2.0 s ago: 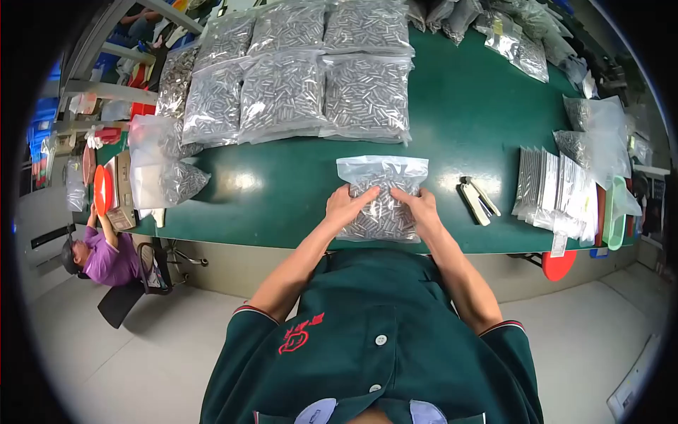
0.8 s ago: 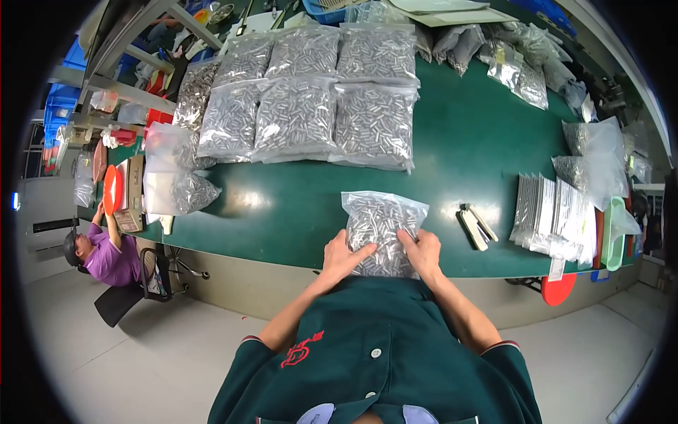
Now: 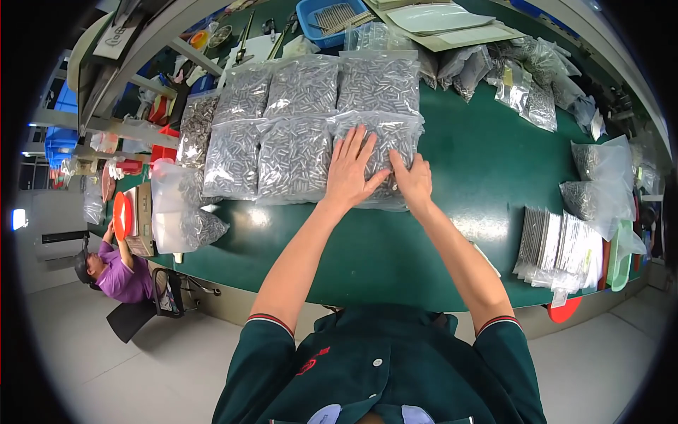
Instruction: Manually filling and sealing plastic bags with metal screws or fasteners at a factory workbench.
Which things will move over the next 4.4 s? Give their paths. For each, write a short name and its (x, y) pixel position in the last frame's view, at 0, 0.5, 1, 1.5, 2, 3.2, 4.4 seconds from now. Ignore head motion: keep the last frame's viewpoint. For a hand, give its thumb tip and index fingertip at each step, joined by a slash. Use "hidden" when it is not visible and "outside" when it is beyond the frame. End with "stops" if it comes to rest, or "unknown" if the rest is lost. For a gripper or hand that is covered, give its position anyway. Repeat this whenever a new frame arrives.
clear plastic bag of metal pins: (595, 205) (595, 205) (595, 205) (595, 205) (591, 204) (420, 278) (393, 302)
left hand: (383, 171)/(368, 134) (393, 161)/(377, 125) (407, 160)/(397, 128) (388, 161)/(384, 129) (393, 162)/(387, 130) (400, 301)/(396, 260) (347, 316)/(337, 318)
right hand: (388, 155)/(407, 160) (401, 155)/(408, 160) (461, 263)/(483, 245) (573, 222)/(593, 217) (584, 188)/(585, 195) (395, 294)/(407, 296) (448, 293)/(439, 282)

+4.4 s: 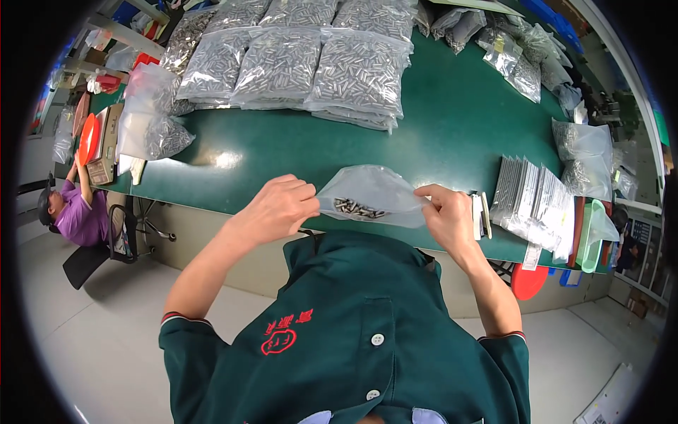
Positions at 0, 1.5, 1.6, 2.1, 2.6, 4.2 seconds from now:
clear plastic bag of metal pins: (369, 198) (362, 213) (361, 215) (362, 215) (359, 214) (366, 211)
left hand: (312, 216)/(302, 213) (304, 224)/(311, 211) (317, 234)/(311, 182) (320, 224)/(322, 198) (308, 216)/(315, 208) (321, 178)/(325, 186)
right hand: (428, 204)/(418, 192) (418, 227)/(409, 213) (414, 234)/(407, 210) (396, 240)/(393, 202) (407, 226)/(405, 219) (416, 200)/(408, 211)

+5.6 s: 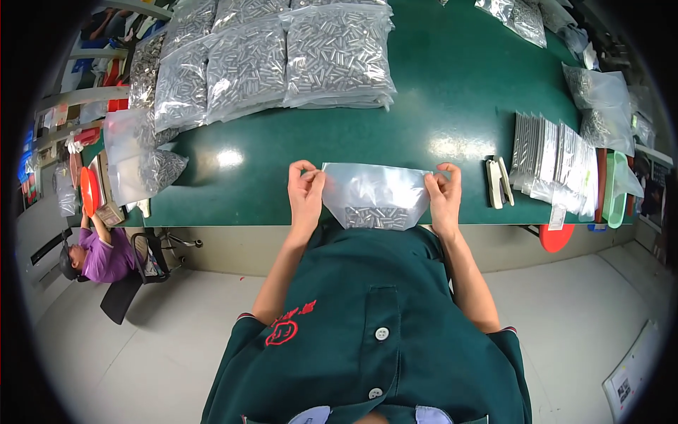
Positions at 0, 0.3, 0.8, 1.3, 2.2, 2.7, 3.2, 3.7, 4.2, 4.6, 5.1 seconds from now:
left hand: (319, 172)/(317, 168) (322, 174)/(329, 170) (325, 179)/(330, 172) (317, 178)/(320, 177) (322, 182)/(328, 177) (321, 186)/(328, 179) (325, 189)/(329, 189) (323, 188)/(328, 190) (318, 190)/(323, 185) (324, 185)/(327, 182) (342, 193)/(337, 196)
right hand: (426, 177)/(425, 179) (422, 181)/(421, 177) (420, 188)/(418, 182) (431, 188)/(434, 185) (425, 188)/(422, 187) (425, 199)/(421, 189) (422, 197)/(417, 199) (424, 195)/(418, 197) (426, 193)/(426, 188) (430, 193)/(428, 190) (436, 196)/(431, 192)

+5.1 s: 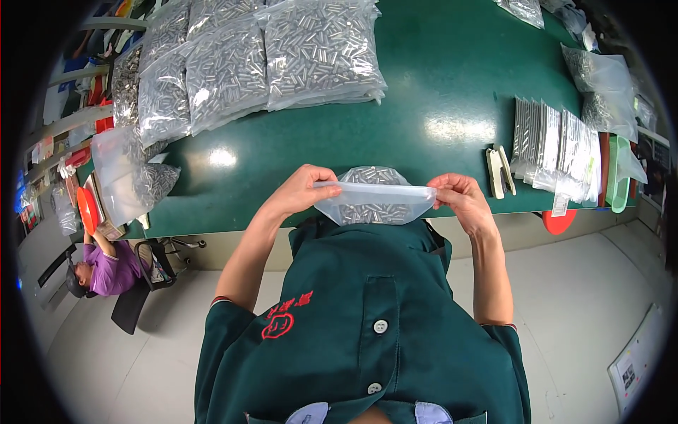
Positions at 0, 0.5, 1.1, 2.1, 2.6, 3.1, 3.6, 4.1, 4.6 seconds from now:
cream stapler: (499, 172) (499, 172) (499, 172) (503, 163) (455, 171) (449, 168) (445, 164) stops
left hand: (336, 193)/(331, 196) (337, 188)/(336, 192) (395, 188)/(387, 186) (404, 187)/(400, 185) (408, 188)/(405, 184) (410, 188)/(407, 183) (411, 190)/(406, 182) (421, 205)/(412, 181) (387, 194)/(382, 185)
right hand: (433, 191)/(428, 188) (415, 188)/(417, 181) (427, 185)/(438, 177) (506, 164)/(503, 151) (444, 162)/(442, 159) (434, 160)/(441, 153) (437, 147)/(437, 151) (435, 139)/(430, 147) (439, 139)/(433, 148)

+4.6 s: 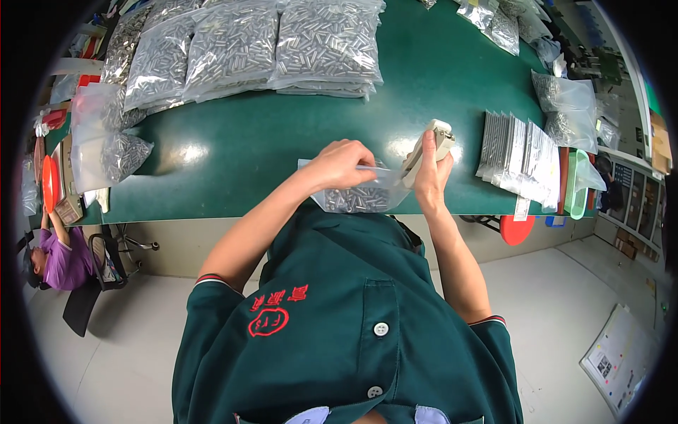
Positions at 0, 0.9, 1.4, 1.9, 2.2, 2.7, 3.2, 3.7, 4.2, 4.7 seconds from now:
cream stapler: (426, 152) (400, 149) (399, 146) (378, 145) (362, 144) (361, 145) (359, 141) (361, 141) (320, 142) (313, 139)
left hand: (370, 182)/(364, 175) (376, 184)/(368, 166) (368, 185)/(361, 171) (334, 172)/(333, 167) (333, 172)/(333, 168) (337, 172)/(335, 151) (345, 184)/(333, 167) (306, 173)/(305, 170) (303, 170)/(298, 172) (302, 171)/(300, 168)
right hand: (425, 133)/(416, 143) (405, 128)/(395, 140) (400, 124)/(392, 137) (380, 123)/(376, 135) (364, 122)/(361, 133) (366, 122)/(360, 134) (362, 118)/(355, 133) (363, 117)/(357, 130) (321, 117)/(320, 129) (316, 112)/(315, 127)

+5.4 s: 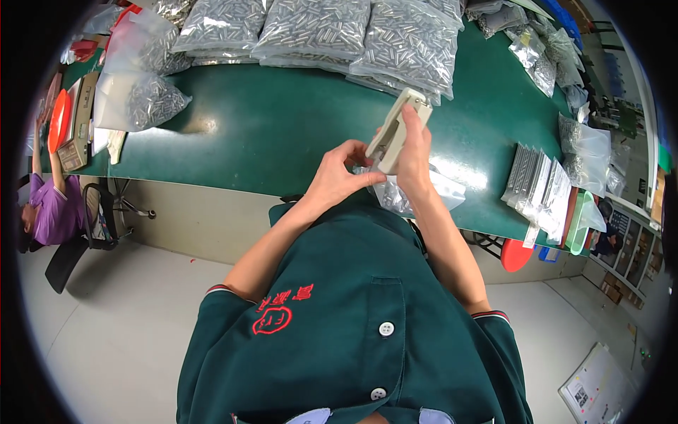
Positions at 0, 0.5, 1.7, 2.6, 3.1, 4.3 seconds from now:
clear plastic bag of metal pins: (415, 191) (413, 187) (401, 170) (394, 164) (381, 157) outside
cream stapler: (398, 130) (481, 170) (483, 178) (483, 178) (483, 178) hidden
left hand: (379, 180)/(365, 156) (384, 180)/(382, 156) (395, 173)/(369, 144) (395, 166)/(368, 164) (360, 167)/(332, 152) outside
right hand: (412, 104)/(393, 118) (467, 170)/(487, 170) (415, 172)/(418, 163) (408, 170)/(406, 174) (399, 176)/(411, 172) outside

